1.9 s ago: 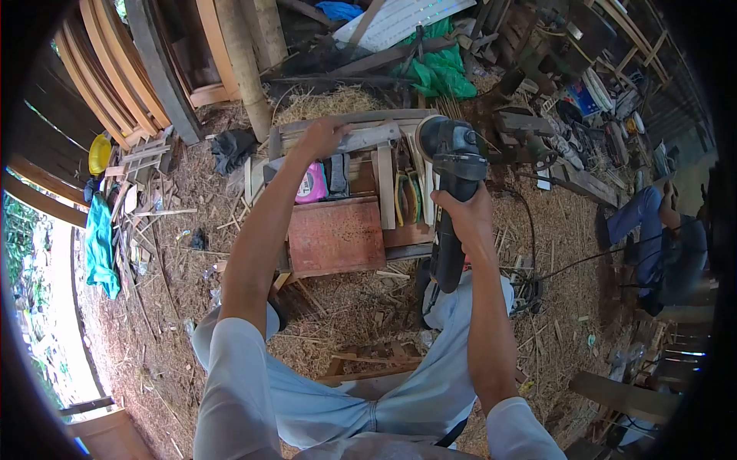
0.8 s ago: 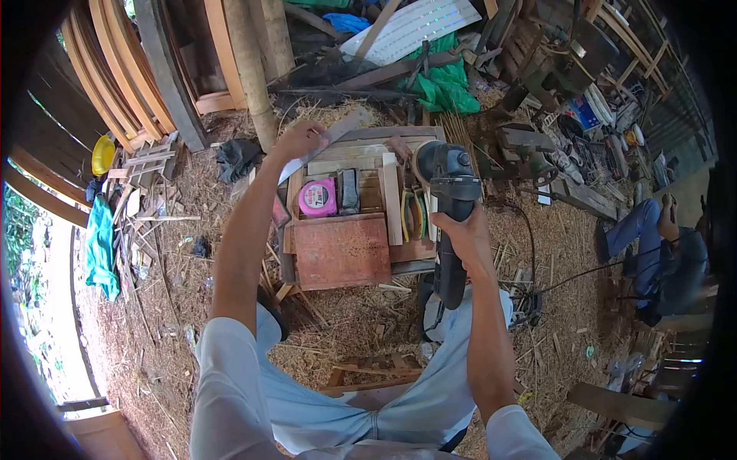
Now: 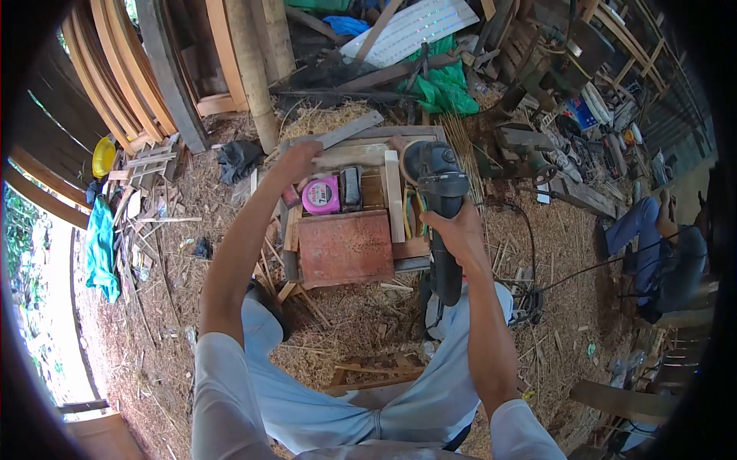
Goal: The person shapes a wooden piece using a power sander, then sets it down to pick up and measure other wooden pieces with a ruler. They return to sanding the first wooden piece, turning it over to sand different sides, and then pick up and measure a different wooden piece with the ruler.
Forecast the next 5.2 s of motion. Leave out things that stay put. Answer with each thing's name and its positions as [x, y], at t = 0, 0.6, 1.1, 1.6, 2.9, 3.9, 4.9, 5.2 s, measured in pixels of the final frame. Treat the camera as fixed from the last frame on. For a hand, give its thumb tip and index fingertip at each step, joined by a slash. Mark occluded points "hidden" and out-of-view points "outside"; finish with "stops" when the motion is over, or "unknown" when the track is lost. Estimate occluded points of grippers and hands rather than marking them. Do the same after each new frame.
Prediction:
black angle grinder sander: [442, 205] [416, 235] [367, 291] [362, 287] [362, 288] [366, 286] [440, 222] [441, 225]
pale flat wooden strip: hidden [310, 240] [310, 269] [309, 268] [308, 265] [309, 262] [334, 239] [305, 242]
left hand: [314, 163]/[324, 148] [273, 258]/[281, 258] [291, 279]/[292, 284] [291, 277]/[294, 279] [290, 275]/[290, 277] [286, 274]/[288, 278] [345, 217]/[338, 199] [316, 190]/[301, 184]
right hand: [427, 213]/[443, 193] [400, 254]/[412, 225] [355, 314]/[360, 274] [351, 307]/[360, 271] [354, 310]/[364, 270] [357, 309]/[365, 266] [424, 236]/[437, 210] [425, 242]/[436, 216]

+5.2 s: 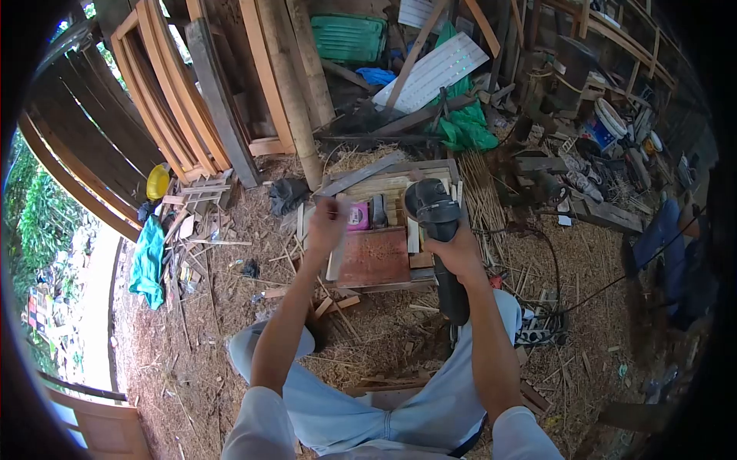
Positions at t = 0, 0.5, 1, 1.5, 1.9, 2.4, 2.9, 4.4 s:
black angle grinder sander: [442, 231] [406, 252] [382, 273] [409, 251] [388, 271] [403, 257] [412, 250] [388, 270]
pale flat wooden strip: [337, 247] [341, 275] [344, 270] [349, 265] [348, 266] [349, 265] [351, 261] [344, 263]
left hand: [347, 207]/[336, 203] [327, 287]/[333, 291] [330, 280]/[330, 286] [330, 281]/[332, 287] [331, 280]/[332, 286] [331, 278]/[332, 282] [331, 277]/[333, 283] [328, 270]/[332, 276]
right hand: [427, 242]/[440, 225] [393, 270]/[408, 245] [374, 290]/[385, 262] [396, 266]/[411, 240] [379, 288]/[390, 257] [392, 270]/[405, 246] [397, 266]/[411, 241] [379, 287]/[391, 257]

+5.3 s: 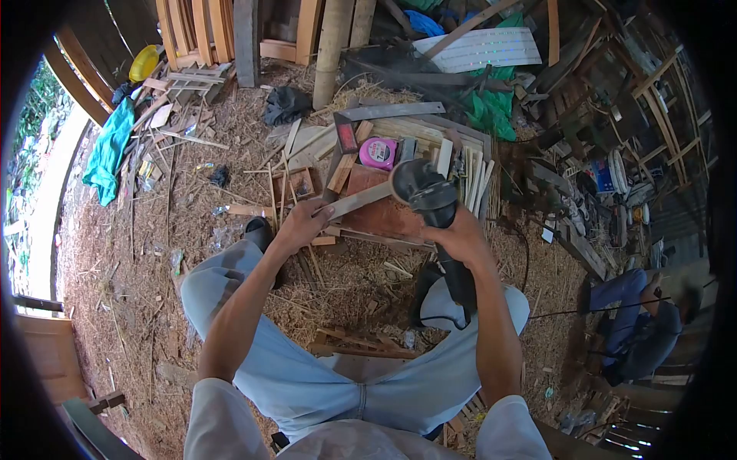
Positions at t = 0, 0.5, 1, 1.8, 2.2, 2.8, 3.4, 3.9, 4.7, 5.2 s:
black angle grinder sander: [440, 216] [454, 211] [434, 217] [424, 221] [450, 204] [483, 206] [478, 208] [431, 216] [460, 203] [423, 216]
pale flat wooden strip: [360, 199] [360, 196] [362, 194] [362, 194] [366, 190] [398, 200] [370, 178] [358, 198] [370, 199] [363, 201]
left hand: [332, 205]/[327, 215] [322, 209]/[324, 215] [336, 200]/[334, 208] [336, 211]/[342, 197] [334, 215]/[337, 205] [391, 217]/[392, 193] [352, 178]/[345, 168] [337, 215]/[346, 201] [337, 213]/[337, 205] [342, 206]/[338, 209]
right hand: [423, 230]/[437, 203] [433, 222]/[445, 200] [416, 228]/[430, 202] [411, 236]/[425, 202] [435, 214]/[443, 196] [468, 214]/[475, 200] [467, 214]/[477, 197] [419, 233]/[431, 204] [441, 210]/[454, 197] [409, 230]/[426, 203]

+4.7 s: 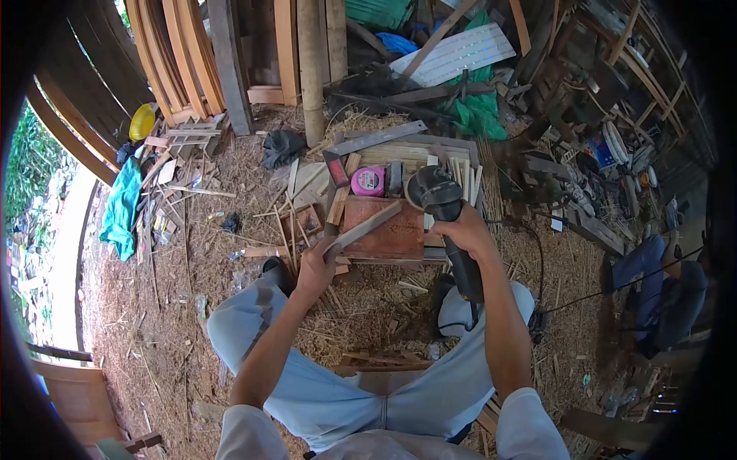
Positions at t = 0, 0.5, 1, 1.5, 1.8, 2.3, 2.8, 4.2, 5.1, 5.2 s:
black angle grinder sander: [448, 215] [414, 234] [447, 219] [414, 235] [435, 220] [422, 223] [459, 215] [451, 218] [436, 217] [442, 212]
pale flat wooden strip: [365, 227] [360, 228] [359, 229] [349, 225] [346, 228] [347, 226] [359, 214] [362, 209] [358, 217] [362, 216]
left hand: [337, 244]/[336, 236] [341, 237]/[339, 240] [340, 244]/[333, 239] [339, 240]/[336, 234] [335, 240]/[333, 230] [335, 240]/[334, 230] [367, 249]/[352, 232] [334, 227]/[329, 218] [331, 233]/[332, 223] [332, 234]/[332, 223]
right hand: [430, 225]/[443, 210] [402, 249]/[416, 221] [435, 231]/[445, 213] [407, 250]/[416, 219] [423, 235]/[430, 213] [409, 241]/[417, 217] [446, 226]/[453, 209] [438, 232]/[446, 211] [423, 230]/[430, 211] [428, 225]/[435, 207]

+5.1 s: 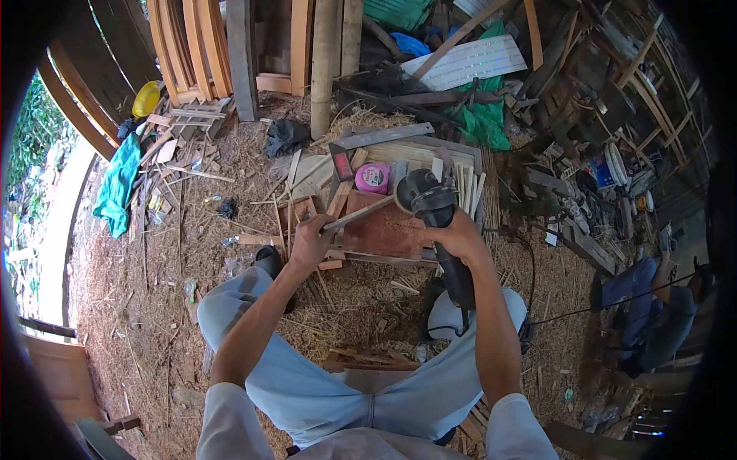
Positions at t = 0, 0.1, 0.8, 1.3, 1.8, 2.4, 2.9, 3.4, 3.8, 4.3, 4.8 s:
black angle grinder sander: [439, 219] [445, 215] [475, 205] [476, 198] [473, 196] [526, 218] [525, 232] [532, 236] [498, 254] [480, 266] [481, 263]
pale flat wooden strip: [359, 213] [363, 212] [393, 209] stops
left hand: [332, 226]/[334, 216] [333, 227]/[334, 216] [440, 272]/[436, 233] [448, 290]/[441, 246] [448, 272]/[450, 277] [511, 282]/[506, 252] [522, 274]/[501, 258] [525, 270]/[511, 255] [491, 279]/[478, 265] [474, 282]/[464, 274] [468, 282]/[467, 269]
right hand: [425, 231]/[433, 213] [430, 226]/[438, 209] [469, 200]/[475, 195] [476, 197]/[474, 192] [471, 198]/[473, 188] [517, 219]/[519, 216] [521, 225]/[517, 226] [524, 234]/[523, 234] [490, 257]/[490, 258] [474, 269]/[475, 276] [473, 282]/[469, 282]

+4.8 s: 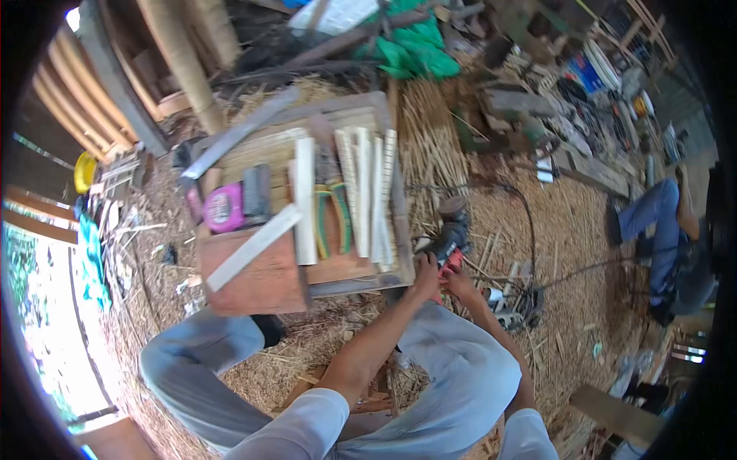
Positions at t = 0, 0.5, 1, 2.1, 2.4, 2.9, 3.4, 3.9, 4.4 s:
pale flat wooden strip: [253, 247] [253, 247] [244, 254] [229, 264] stops
tan wooden strip: [211, 184] [211, 184] [221, 219] [178, 270] [159, 242] [205, 159] [205, 179] stops
reddish-brown wooden strip: [322, 138] [322, 138] [322, 138] [322, 138] [322, 138] [322, 138] [324, 125] [321, 110] [331, 153]
left hand: [435, 271]/[431, 253] [189, 228]/[188, 225] [214, 250]/[202, 238] [139, 314]/[137, 292] [95, 236]/[106, 229] [205, 169]/[203, 160] [282, 204]/[278, 171] [319, 243]/[323, 201] [277, 179]/[282, 153]
right hand: [443, 268]/[439, 266] [343, 205]/[347, 198] [240, 270]/[226, 244] [206, 257]/[205, 237] [224, 257]/[221, 258] [291, 220]/[308, 216] [314, 131]/[335, 98] [285, 76]/[303, 58] [409, 52]/[404, 64]

